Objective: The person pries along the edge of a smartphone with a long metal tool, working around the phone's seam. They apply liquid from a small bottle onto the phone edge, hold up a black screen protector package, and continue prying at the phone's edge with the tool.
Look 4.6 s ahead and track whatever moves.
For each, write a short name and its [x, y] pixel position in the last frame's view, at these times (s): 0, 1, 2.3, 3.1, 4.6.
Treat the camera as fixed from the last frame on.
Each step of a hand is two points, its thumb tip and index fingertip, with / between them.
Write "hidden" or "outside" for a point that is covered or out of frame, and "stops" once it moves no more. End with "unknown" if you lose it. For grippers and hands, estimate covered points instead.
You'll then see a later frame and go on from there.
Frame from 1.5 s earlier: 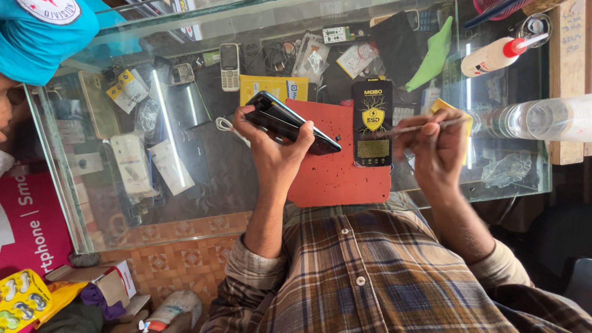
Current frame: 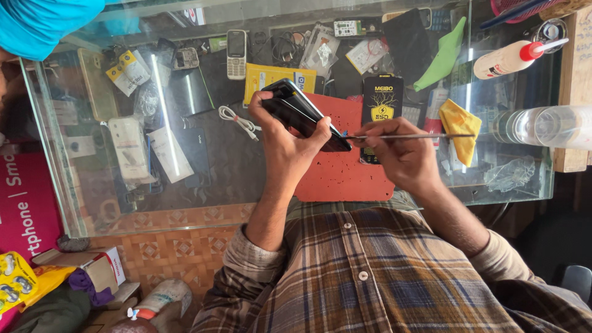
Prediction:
long thin metal pry tool: [412, 136] [402, 117] [416, 121] [399, 150] [404, 154]
left hand: [326, 120]/[275, 92] [326, 123]/[277, 101] [309, 112]/[259, 99] [310, 114]/[261, 98] [316, 131]/[269, 107]
right hand: [373, 139]/[372, 134] [361, 135]/[361, 133] [420, 135]/[423, 120] [366, 142]/[369, 137] [356, 156]/[362, 151]

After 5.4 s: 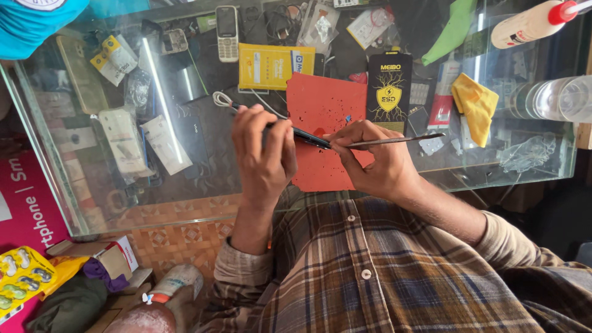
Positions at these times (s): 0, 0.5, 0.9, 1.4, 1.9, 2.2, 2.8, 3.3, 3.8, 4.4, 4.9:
long thin metal pry tool: [388, 141] [392, 134] [395, 144] [401, 143] [394, 153] [391, 154] [385, 144] [389, 165] [386, 148] [380, 167] [388, 142]
left hand: [292, 127]/[286, 121] [328, 152]/[304, 138] [332, 140]/[309, 134] [336, 144]/[313, 138] [327, 146]/[313, 142] [318, 147]/[311, 143] [309, 144]/[307, 145] [306, 146]/[303, 150] [307, 145]/[304, 151] [310, 145]/[304, 151] [314, 138]/[310, 140]
right hand: [336, 148]/[345, 141] [336, 147]/[344, 141] [342, 145]/[350, 145] [346, 145]/[354, 146] [345, 148]/[355, 151] [343, 149]/[354, 152] [342, 145]/[351, 148] [344, 152]/[355, 157] [342, 148]/[350, 152] [334, 152]/[345, 155] [340, 146]/[346, 144]

